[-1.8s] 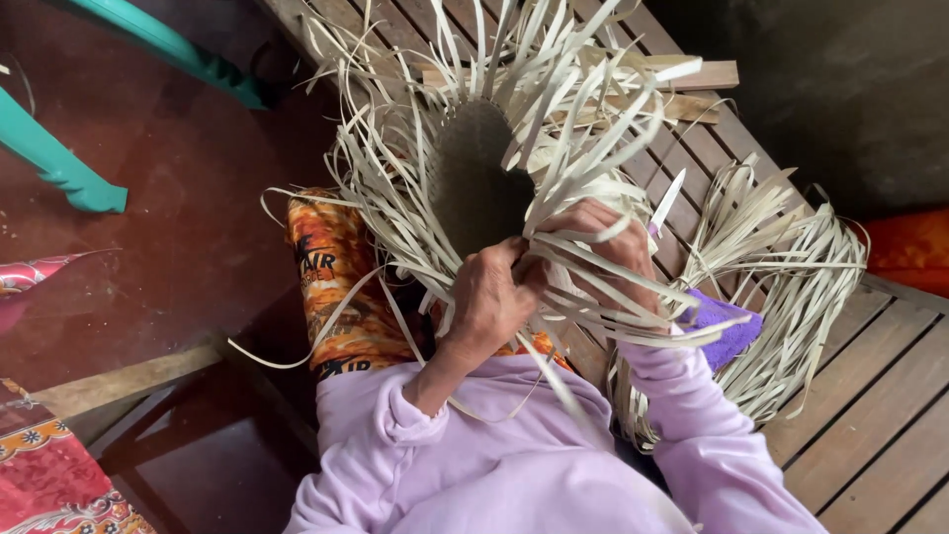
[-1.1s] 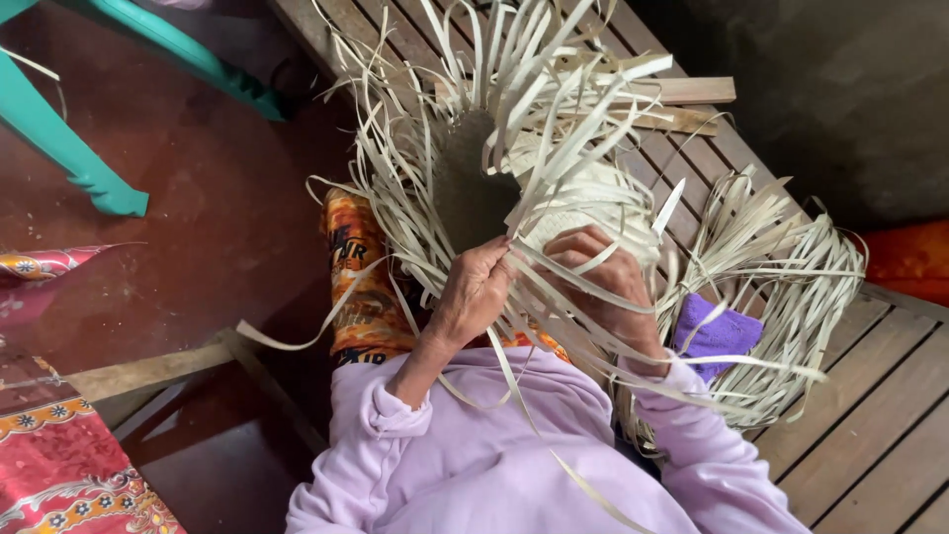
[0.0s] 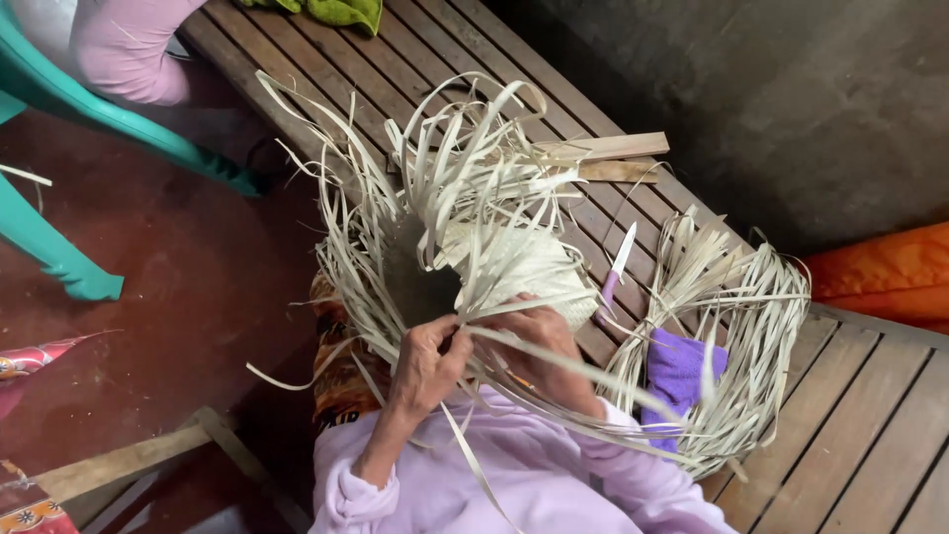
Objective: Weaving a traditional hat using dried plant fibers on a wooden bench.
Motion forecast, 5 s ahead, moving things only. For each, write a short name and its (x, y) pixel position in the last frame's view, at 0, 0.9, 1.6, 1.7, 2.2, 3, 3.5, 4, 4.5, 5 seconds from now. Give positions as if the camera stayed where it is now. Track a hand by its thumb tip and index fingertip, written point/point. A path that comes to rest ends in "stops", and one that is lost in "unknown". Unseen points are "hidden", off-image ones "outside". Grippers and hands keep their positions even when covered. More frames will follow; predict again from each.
left hand: (472, 327)/(474, 350) (451, 319)/(464, 327) (458, 307)/(457, 320) (461, 308)/(457, 330) (466, 316)/(450, 331) (432, 326)/(432, 339) (441, 337)/(451, 338) (444, 337)/(449, 336) (454, 330)/(453, 334) (461, 326)/(462, 332)
right hand: (485, 341)/(481, 331) (461, 307)/(467, 316) (457, 348)/(456, 342) (455, 349)/(453, 338) (468, 378)/(480, 387) (476, 403)/(460, 401) (459, 329)/(443, 325) (459, 339)/(451, 344) (472, 350)/(474, 345) (476, 351)/(484, 349)

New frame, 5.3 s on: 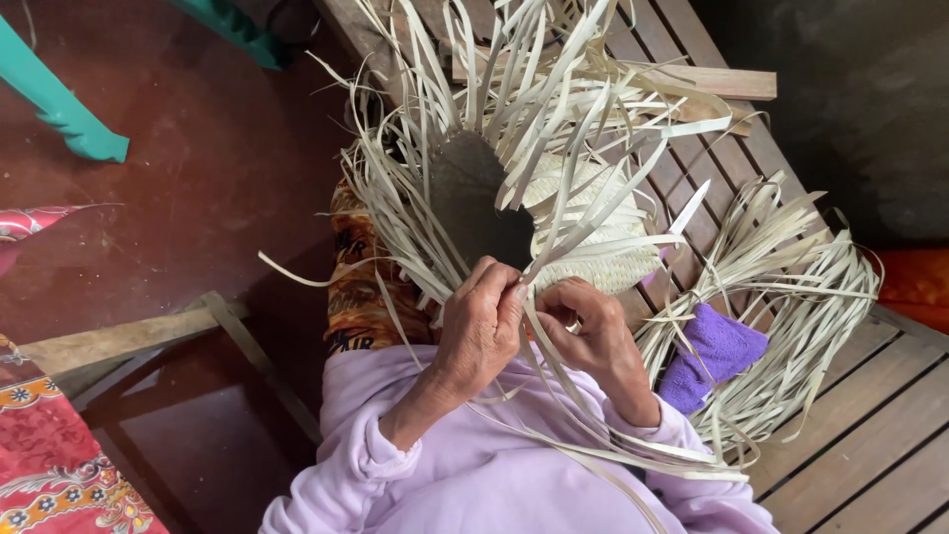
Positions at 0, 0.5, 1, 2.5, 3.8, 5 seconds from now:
partly woven straw hat with loose fiber ends: (534, 205) (535, 204) (539, 206) (547, 180) (546, 188) (554, 186)
left hand: (521, 281)/(517, 286) (524, 283)/(523, 290) (529, 297)/(521, 294) (513, 270)/(521, 275) (533, 262)/(535, 269) (543, 277)/(541, 283)
right hand: (532, 314)/(538, 315) (538, 314)/(543, 316) (529, 301)/(537, 320) (528, 263)/(522, 236) (557, 274)/(556, 280) (601, 256)/(574, 229)

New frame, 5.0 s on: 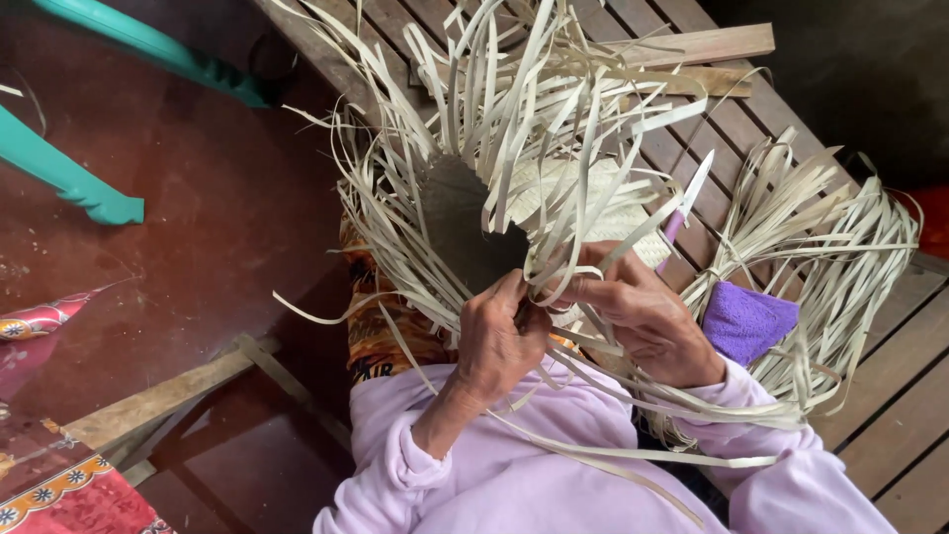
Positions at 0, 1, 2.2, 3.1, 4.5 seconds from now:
partly woven straw hat with loose fiber ends: (526, 215) (522, 210) (528, 218) (530, 219) (507, 223)
left hand: (533, 302)/(531, 310) (514, 287)/(520, 295) (519, 293)/(519, 303) (523, 284)/(520, 294) (365, 381)/(384, 344)
right hand: (580, 286)/(549, 262) (525, 276)/(528, 262) (532, 293)/(526, 287) (538, 384)/(538, 355) (482, 315)/(475, 268)

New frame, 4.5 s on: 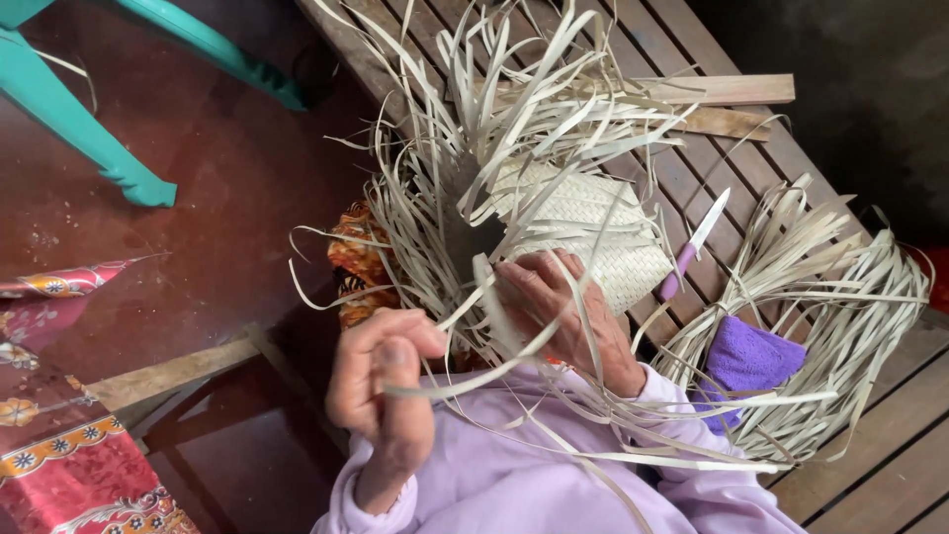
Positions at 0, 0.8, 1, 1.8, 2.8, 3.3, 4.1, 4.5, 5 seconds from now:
partly woven straw hat with loose fiber ends: (537, 223) (537, 232) (536, 234) (540, 233) (538, 241) (539, 243) (538, 236) stops
left hand: (395, 348)/(414, 319) (329, 285)/(247, 262) (448, 288)/(446, 270) (493, 295)/(493, 300) (505, 314)/(505, 324) (507, 315)/(507, 325) (515, 310)/(523, 309) (521, 308)/(522, 301) (524, 306)/(527, 313)
right hand: (501, 311)/(499, 265) (507, 313)/(499, 279) (508, 313)/(502, 279) (513, 314)/(505, 286) (511, 307)/(507, 296) (517, 307)/(517, 304) (534, 321)/(524, 316) (528, 321)/(526, 317) (527, 335)/(528, 333)

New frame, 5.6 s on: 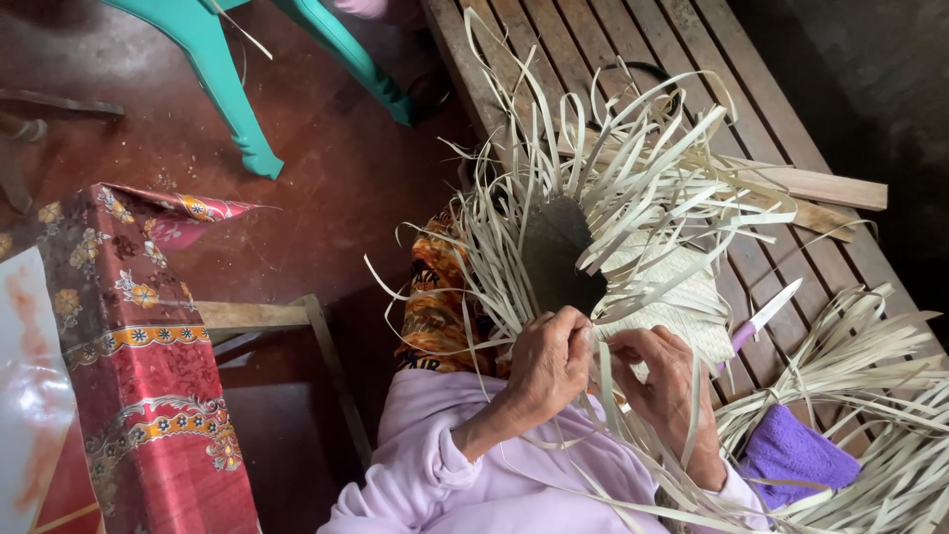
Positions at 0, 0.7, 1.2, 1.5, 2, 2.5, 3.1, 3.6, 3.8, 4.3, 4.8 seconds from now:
partly woven straw hat with loose fiber ends: (617, 267) (617, 270) (612, 277) (606, 280) (607, 267) (608, 240) (608, 225) stops
left hand: (583, 331)/(583, 334) (589, 333)/(593, 338) (595, 333)/(590, 339) (593, 336)/(593, 340) (612, 345)/(609, 343) (590, 318)/(577, 314) (572, 273)/(578, 283) (572, 259)/(574, 275) (569, 256)/(571, 266) (588, 299)/(584, 291) (566, 273)/(571, 281)
right hand: (615, 356)/(611, 351) (606, 366)/(608, 374) (606, 364)/(600, 373) (597, 360)/(596, 378) (619, 342)/(623, 362) (611, 269)/(609, 286) (593, 272)/(588, 252) (593, 282)/(590, 280) (607, 282)/(605, 287) (601, 231)/(599, 252) (604, 286)/(606, 275)

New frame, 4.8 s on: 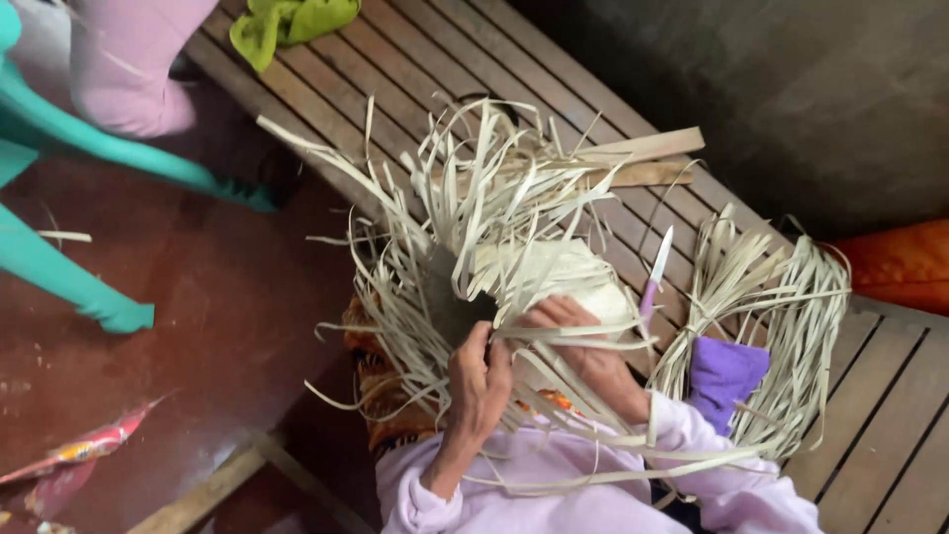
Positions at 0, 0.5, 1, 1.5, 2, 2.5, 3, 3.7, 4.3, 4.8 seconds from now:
partly woven straw hat with loose fiber ends: (507, 282) (519, 289) (527, 294) (534, 306) (539, 307) (546, 313) (537, 306) (532, 322) (506, 319) (468, 319)
left hand: (495, 345)/(503, 348) (507, 335)/(508, 347) (511, 344)/(516, 358) (522, 368)/(530, 372) (531, 374)/(533, 385) (537, 382)/(529, 388) (458, 387)/(465, 366) (459, 384)/(405, 359) (489, 360)/(491, 354) (425, 370)/(410, 339)
right hand: (531, 341)/(529, 332) (541, 365)/(510, 354) (566, 373)/(552, 385) (537, 389)/(545, 365) (541, 387)/(553, 388) (563, 508)/(550, 488) (521, 417)/(514, 403) (538, 406)/(527, 403) (645, 304)/(620, 316) (560, 242)/(534, 247)

